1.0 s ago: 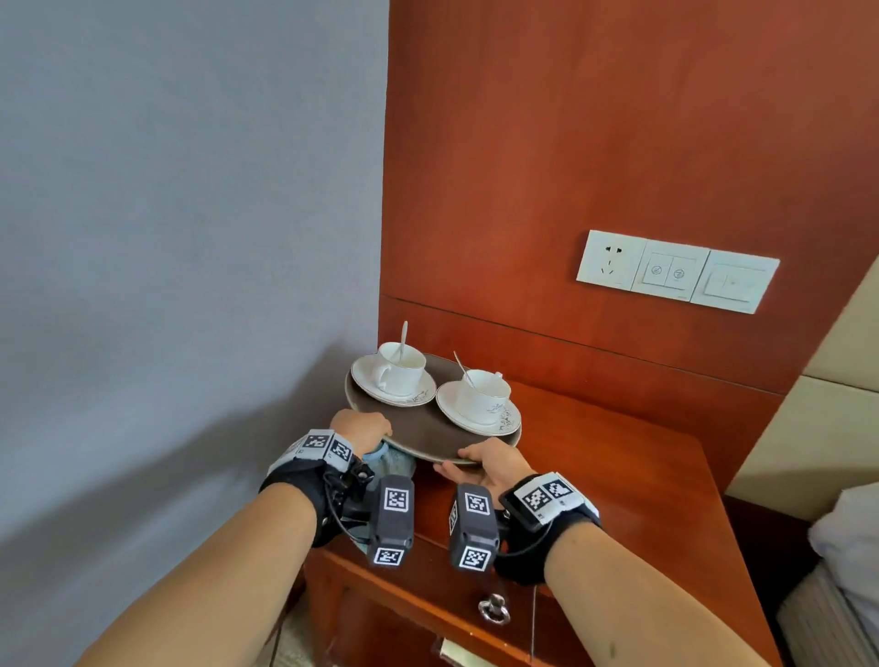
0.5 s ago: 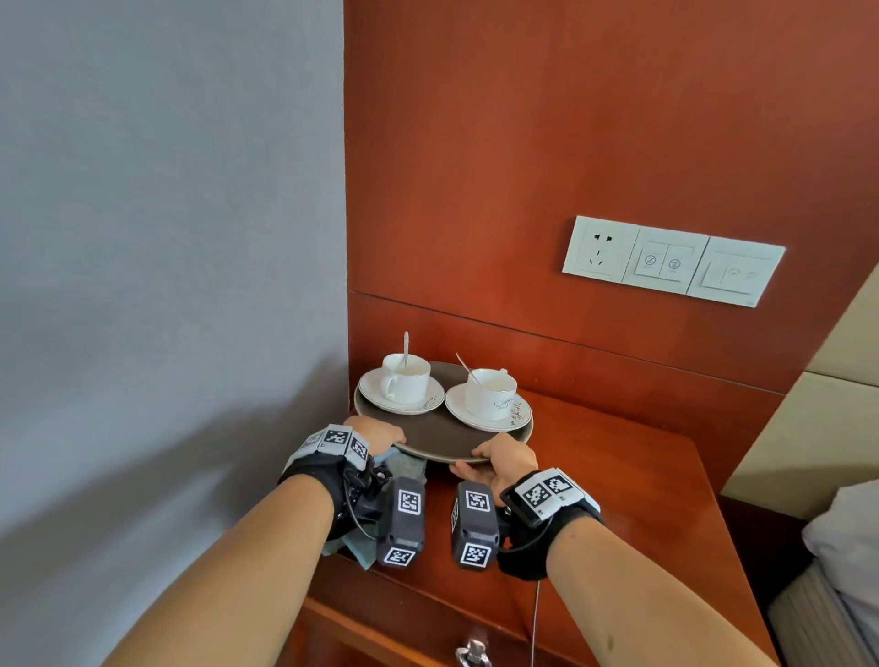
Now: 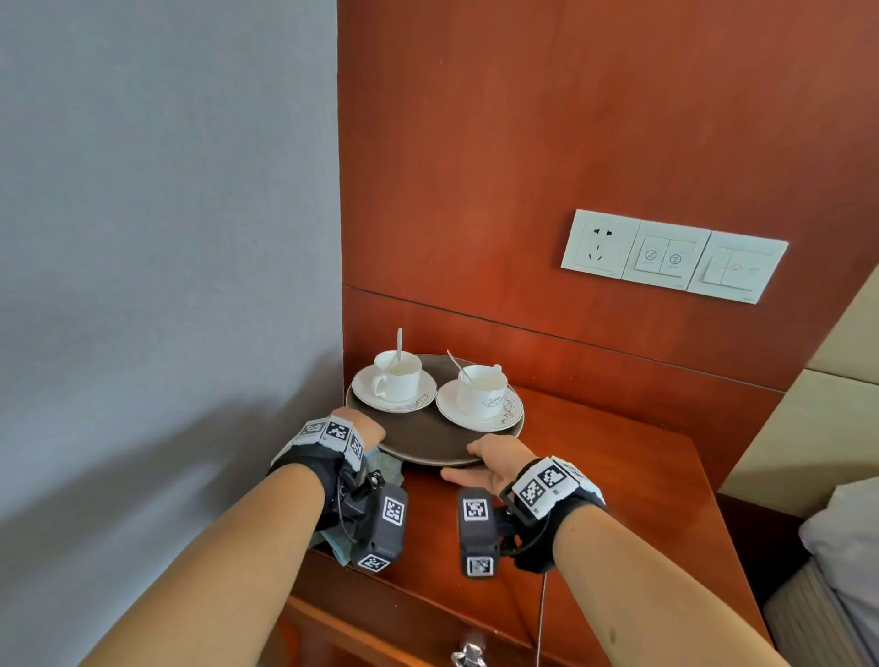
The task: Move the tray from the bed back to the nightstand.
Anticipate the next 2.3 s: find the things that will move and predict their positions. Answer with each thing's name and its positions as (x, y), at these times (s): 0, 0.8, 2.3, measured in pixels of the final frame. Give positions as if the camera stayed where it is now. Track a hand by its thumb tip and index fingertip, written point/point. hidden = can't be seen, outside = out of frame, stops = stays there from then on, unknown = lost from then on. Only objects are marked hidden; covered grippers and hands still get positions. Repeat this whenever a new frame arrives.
blue-grey cleaning cloth: (378, 472) (389, 492) outside
left hand: (372, 415)/(368, 429) (386, 447)/(383, 458) outside
right hand: (460, 449)/(460, 443) (492, 458)/(488, 471) outside

